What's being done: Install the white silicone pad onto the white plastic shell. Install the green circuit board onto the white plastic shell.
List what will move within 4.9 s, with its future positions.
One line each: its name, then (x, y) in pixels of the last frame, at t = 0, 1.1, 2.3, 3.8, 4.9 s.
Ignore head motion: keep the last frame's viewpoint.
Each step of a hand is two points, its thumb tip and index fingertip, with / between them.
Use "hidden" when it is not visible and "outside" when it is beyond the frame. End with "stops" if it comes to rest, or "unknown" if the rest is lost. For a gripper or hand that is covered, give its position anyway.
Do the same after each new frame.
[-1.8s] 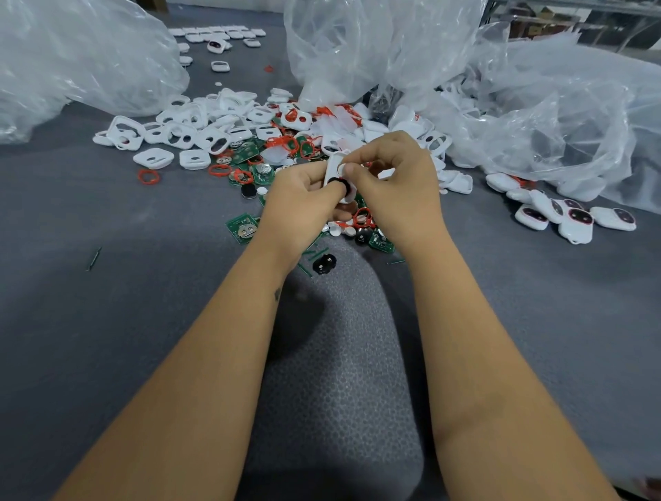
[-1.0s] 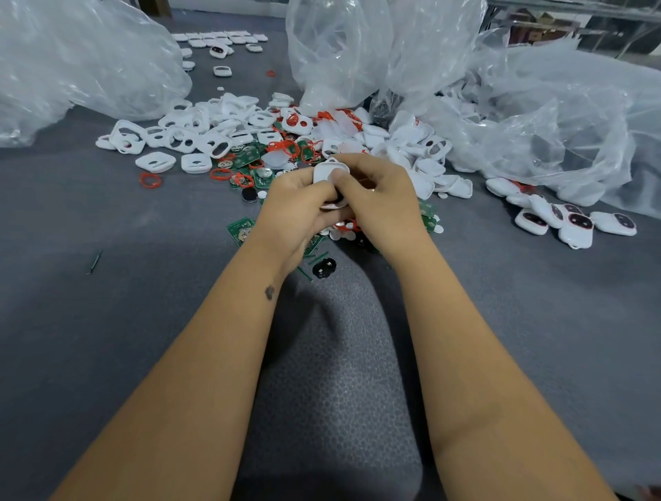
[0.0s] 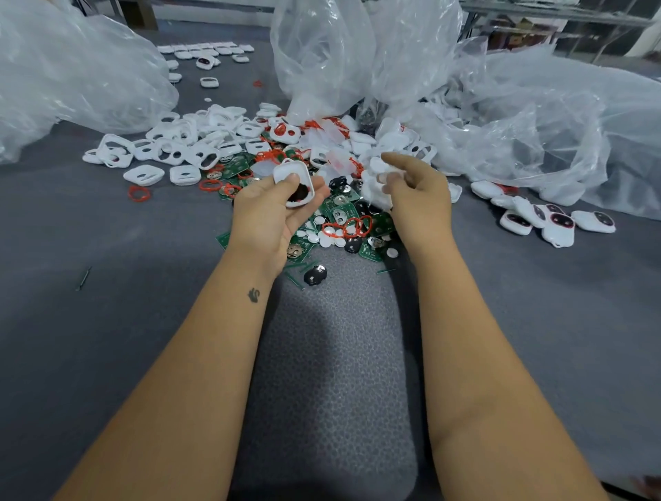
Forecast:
white plastic shell: (294, 182) (317, 194) (277, 174) (304, 197) (301, 185)
black oval button: (299, 192) (309, 203) hidden hidden hidden
white silicone pad: (376, 188) (328, 197) (279, 176) (308, 198) hidden
green circuit board: hidden hidden hidden (330, 196) (310, 186)
left hand: (296, 181)/(306, 177) (290, 170)/(322, 179) (282, 173)/(290, 167) (297, 184)/(314, 179) (298, 173)/(322, 168)
right hand: (393, 176)/(381, 155) (340, 184)/(345, 144) (325, 203)/(309, 185) (325, 207)/(313, 178) (311, 198)/(306, 178)

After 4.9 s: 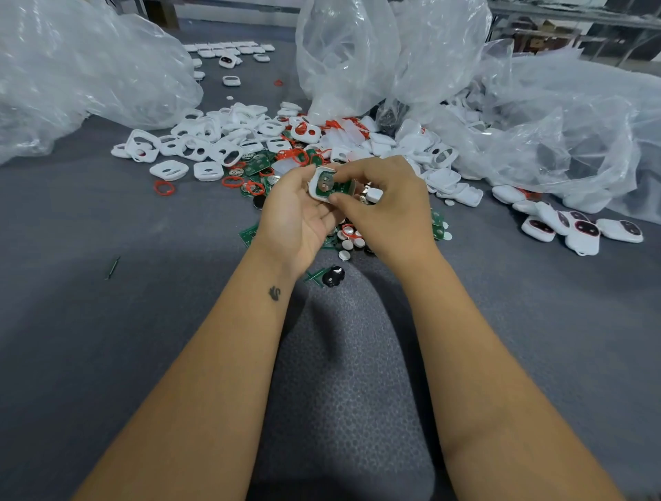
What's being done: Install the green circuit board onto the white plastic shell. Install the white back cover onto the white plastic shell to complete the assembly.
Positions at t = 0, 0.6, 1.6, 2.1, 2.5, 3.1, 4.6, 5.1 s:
white plastic shell: (323, 184) (326, 177) (338, 185) (337, 186) (349, 194) (332, 185) (338, 190) (342, 184)
green circuit board: (333, 185) (331, 178) (342, 185) (342, 186) (354, 195) (337, 199) hidden hidden
white back cover: hidden (450, 190) (459, 187) (428, 173) (380, 171) (348, 173) (342, 187) (345, 182)
left hand: (321, 172)/(346, 167) (331, 176)/(340, 157) (339, 184)/(348, 180) (337, 185)/(345, 180) (348, 192)/(359, 188) (343, 180)/(353, 172) (336, 196)/(352, 185) (341, 183)/(355, 167)
right hand: (334, 197)/(329, 177) (351, 169)/(349, 162) (433, 193)/(441, 187) (437, 186)/(451, 161) (382, 176)/(389, 162) (355, 197)/(358, 185) (340, 207)/(342, 156) (358, 176)/(350, 171)

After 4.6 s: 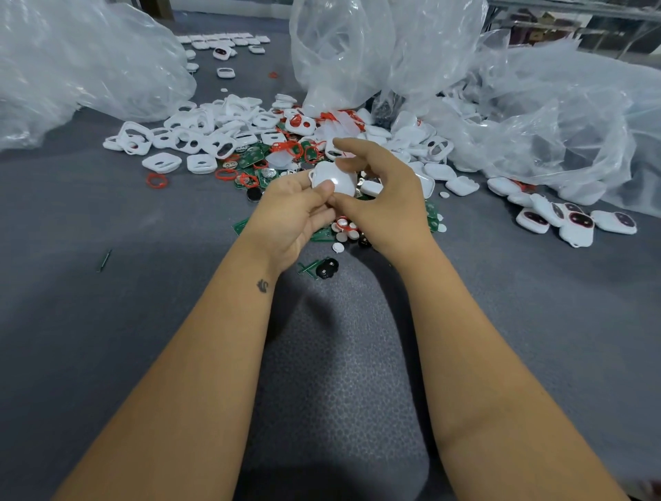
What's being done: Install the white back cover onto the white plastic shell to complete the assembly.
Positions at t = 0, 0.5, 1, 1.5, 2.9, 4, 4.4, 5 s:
white plastic shell: (332, 182) (335, 175) (337, 175) (337, 165) (350, 171) (360, 167) (340, 173) (347, 176)
white back cover: (335, 178) (337, 173) (340, 176) (339, 162) (351, 173) (360, 166) hidden hidden
left hand: (329, 188)/(346, 177) (335, 175)/(348, 158) (332, 158)/(351, 155) (338, 176)/(342, 166) (329, 167)/(334, 152) (304, 160)/(327, 172) (328, 172)/(343, 161) (338, 178)/(353, 161)
right hand: (333, 199)/(335, 147) (352, 168)/(344, 162) (352, 168)/(349, 159) (349, 170)/(340, 165) (350, 177)/(347, 160) (360, 167)/(366, 156) (350, 177)/(347, 153) (350, 173)/(349, 168)

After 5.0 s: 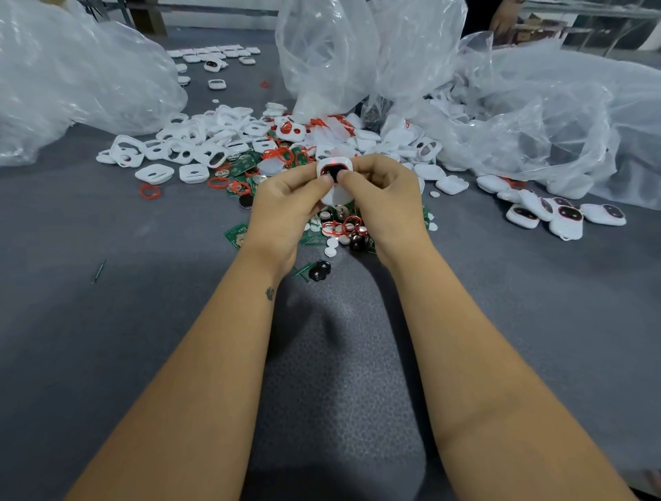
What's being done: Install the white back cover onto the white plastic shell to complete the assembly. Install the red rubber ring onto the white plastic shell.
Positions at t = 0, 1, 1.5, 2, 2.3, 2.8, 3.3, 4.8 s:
white plastic shell: (335, 179) (381, 171) (523, 185) (511, 181) stops
black oval button: (334, 171) (379, 164) (522, 177) (510, 175) stops
white plastic shell: (193, 172) (193, 172) (193, 172) (193, 172) (197, 170) (203, 165) (209, 161) hidden
red rubber ring: hidden hidden hidden hidden hidden (246, 206) (246, 206) (328, 180)
left hand: (327, 182)/(340, 164) (364, 175)/(365, 162) (428, 198)/(441, 183) (302, 180)/(322, 157) (208, 201)/(203, 155) (206, 175)/(217, 185) (207, 160)/(200, 160) (322, 173)/(332, 170)
right hand: (338, 176)/(338, 171) (388, 178)/(387, 177) (517, 200)/(532, 187) (318, 168)/(306, 156) (319, 174)/(301, 172) (325, 201)/(313, 197) (283, 205)/(264, 181) (328, 190)/(324, 175)

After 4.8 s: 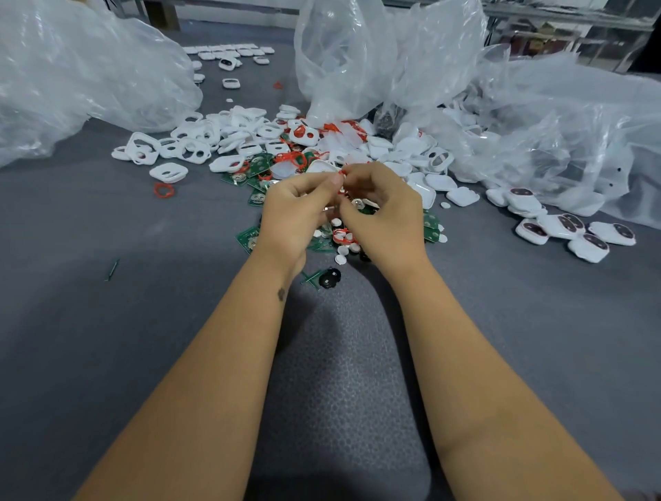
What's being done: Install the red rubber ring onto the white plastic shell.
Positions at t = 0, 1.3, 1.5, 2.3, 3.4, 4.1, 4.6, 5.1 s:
red rubber ring: (342, 188) (353, 178) (358, 179) (368, 189) (352, 187) (346, 182) (342, 191) (337, 191)
left hand: (336, 181)/(346, 179) (334, 191)/(332, 178) (334, 187)/(330, 178) (324, 201)/(345, 187) (335, 196)/(316, 147) (334, 182)/(315, 165) (331, 184)/(336, 164) (321, 182)/(332, 190)
right hand: (342, 198)/(339, 184) (350, 192)/(357, 171) (361, 173)/(361, 177) (372, 186)/(365, 176) (345, 194)/(354, 178) (341, 193)/(345, 175) (341, 200)/(339, 179) (337, 199)/(346, 185)

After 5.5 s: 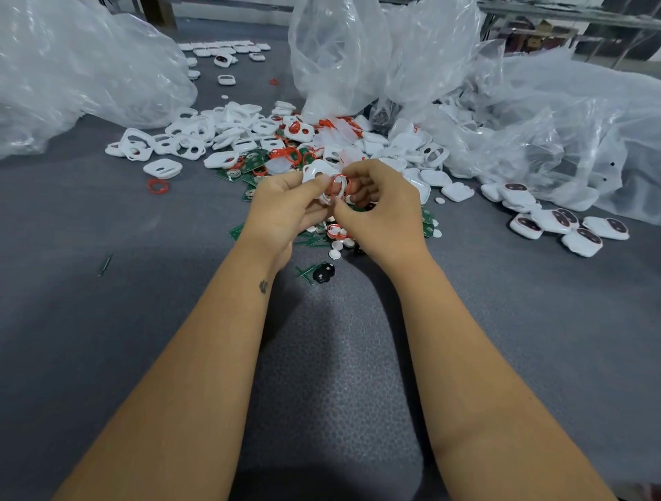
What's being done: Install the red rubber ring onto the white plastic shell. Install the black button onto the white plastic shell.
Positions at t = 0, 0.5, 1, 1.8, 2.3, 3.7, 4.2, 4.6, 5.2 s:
white plastic shell: (324, 179) (328, 179) (321, 176) (326, 176) (328, 177) (314, 168) (334, 179) (333, 177) (340, 172)
red rubber ring: (337, 187) (338, 187) (336, 182) (337, 185) (336, 187) (316, 175) (334, 189) (335, 190) (342, 182)
black oval button: (324, 273) (324, 273) (324, 273) (324, 273) (324, 273) (341, 194) (338, 189) (336, 193) (341, 184)
left hand: (325, 181)/(334, 184) (319, 175)/(330, 180) (329, 184)/(339, 181) (329, 187)/(341, 174) (336, 202)/(338, 177) (313, 187)/(304, 140) (330, 200)/(332, 144) (332, 193)/(317, 147) (335, 190)/(339, 174)
right hand: (337, 196)/(340, 177) (337, 198)/(340, 182) (326, 194)/(333, 174) (339, 192)/(342, 169) (340, 191)/(340, 174) (346, 207)/(346, 188) (359, 192)/(344, 179) (341, 195)/(340, 180) (348, 183)/(343, 175)

